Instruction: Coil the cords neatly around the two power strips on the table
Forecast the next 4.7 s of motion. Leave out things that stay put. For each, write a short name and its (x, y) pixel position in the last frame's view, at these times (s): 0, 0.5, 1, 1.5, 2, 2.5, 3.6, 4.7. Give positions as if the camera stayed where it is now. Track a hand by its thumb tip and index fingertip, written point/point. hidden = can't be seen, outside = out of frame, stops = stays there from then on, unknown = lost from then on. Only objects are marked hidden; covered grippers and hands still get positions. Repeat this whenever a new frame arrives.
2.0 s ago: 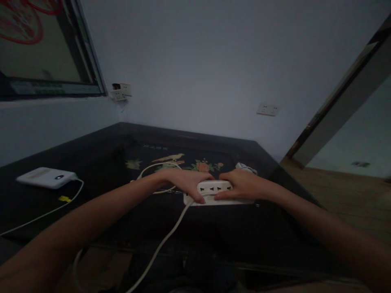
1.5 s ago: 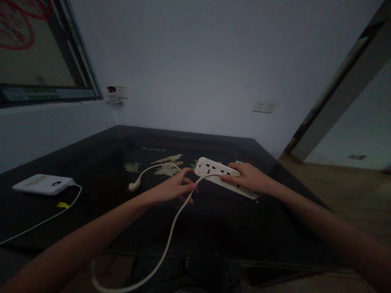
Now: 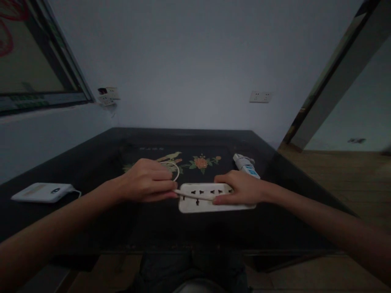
white power strip with cord: (217, 196) (201, 206) (211, 178) (220, 159) (215, 171) (207, 199) (198, 216) (191, 216)
left hand: (174, 194)/(174, 192) (197, 147)/(189, 169) (212, 182)/(216, 176) (198, 198)/(203, 191) (189, 207)/(188, 210) (193, 204)/(191, 202) (197, 212)/(194, 202) (189, 214)/(186, 203)
right hand: (213, 200)/(218, 193) (200, 219)/(212, 203) (212, 180)/(217, 180) (220, 158)/(228, 160) (209, 170)/(220, 166) (203, 207)/(211, 190) (201, 230)/(197, 205) (195, 235)/(188, 205)

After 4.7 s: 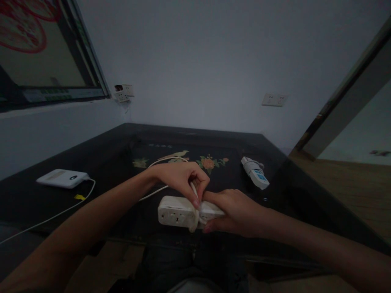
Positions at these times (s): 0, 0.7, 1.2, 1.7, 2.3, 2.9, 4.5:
white power strip with cord: (200, 215) (202, 201) (206, 187) (233, 154) (247, 161) (219, 199) (225, 164)
left hand: (200, 212)/(196, 201) (205, 174)/(201, 177) (190, 180)/(190, 179) (192, 183)/(194, 192) (191, 196)/(189, 197) (221, 185)/(209, 185) (199, 168)/(201, 173)
right hand: (203, 234)/(196, 204) (209, 224)/(206, 201) (211, 207)/(209, 186) (233, 161)/(235, 151) (244, 163)/(246, 161) (215, 203)/(214, 191) (231, 185)/(228, 160)

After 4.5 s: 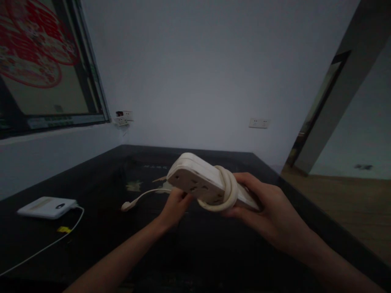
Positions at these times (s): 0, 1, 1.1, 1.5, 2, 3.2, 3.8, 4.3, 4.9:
white power strip with cord: (217, 186) (253, 174) (250, 179) (225, 199) (198, 234) (205, 195) (196, 187) (212, 178) (251, 159)
left hand: (195, 191)/(197, 196) (193, 195)/(191, 195) (196, 193)/(193, 194) (216, 197)/(208, 196) (197, 177)/(195, 182) unknown

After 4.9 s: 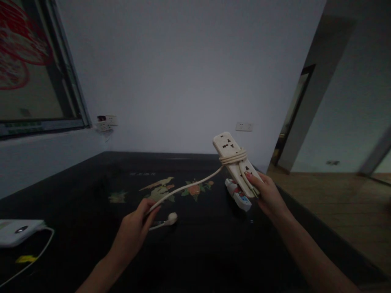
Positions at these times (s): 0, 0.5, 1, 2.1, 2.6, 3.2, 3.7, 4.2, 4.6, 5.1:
white power strip with cord: (236, 163) (230, 182) (210, 198) (174, 264) (179, 268) (220, 178) (231, 169) (215, 191) (199, 226) (179, 271)
left hand: (159, 209)/(158, 209) (165, 214)/(162, 214) (194, 224)/(189, 223) (185, 189)/(181, 189) (182, 192)/(177, 198) (183, 206)/(180, 218) (168, 215)/(169, 221) (164, 232)/(160, 235) (188, 235)/(176, 237) (191, 233)/(184, 236)
right hand: (243, 174)/(238, 175) (237, 189)/(236, 193) (216, 202)/(217, 208) (197, 275)/(194, 257) (210, 292)/(202, 263) (231, 202)/(226, 189) (237, 182)/(233, 179) (223, 197)/(222, 199) (206, 234)/(206, 232) (200, 288)/(195, 267)

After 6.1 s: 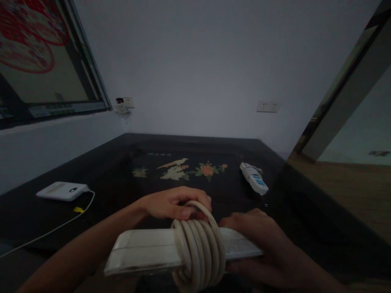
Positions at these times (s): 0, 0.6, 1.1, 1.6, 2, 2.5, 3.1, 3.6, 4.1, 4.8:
white power strip with cord: (192, 251) (188, 226) (206, 169) (211, 168) (207, 174) (199, 186) (203, 187) (203, 185) (198, 186) (199, 184)
left hand: (194, 219)/(202, 224) (198, 197)/(197, 196) (199, 188)/(200, 190) (198, 196)/(201, 188) (197, 200)/(201, 198) (201, 216)/(192, 209) (179, 195)/(179, 191) (189, 201)/(179, 192) (198, 201)/(195, 190) (197, 198)/(192, 189)
right hand: (223, 268)/(218, 241) (218, 249)/(209, 222) (217, 184)/(215, 175) (219, 177)/(217, 176) (214, 183)/(214, 181) (207, 194)/(207, 192) (210, 194)/(208, 198) (210, 195)/(207, 196) (200, 202)/(202, 195) (201, 203)/(204, 192)

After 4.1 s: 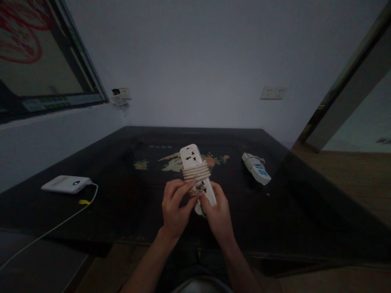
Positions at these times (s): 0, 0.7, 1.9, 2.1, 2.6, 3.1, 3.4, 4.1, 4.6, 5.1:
white power strip with cord: (197, 177) (199, 175) (198, 184) (200, 188) (210, 199) (199, 196) (196, 194) (197, 196) (197, 198) (200, 199)
left hand: (198, 191)/(194, 181) (196, 189)/(191, 180) (195, 181)/(197, 178) (194, 177)/(201, 179) (211, 212)/(205, 187) (204, 210)/(193, 188) (201, 209)/(192, 189) (200, 212)/(185, 185) (202, 212)/(186, 186) (204, 210)/(188, 188)
right hand: (200, 192)/(202, 186) (201, 193)/(204, 183) (211, 192)/(203, 187) (197, 201)/(194, 187) (214, 191)/(217, 176) (218, 197)/(220, 182) (214, 197)/(210, 186) (211, 184)/(200, 180) (208, 186)/(199, 181) (204, 184)/(198, 183)

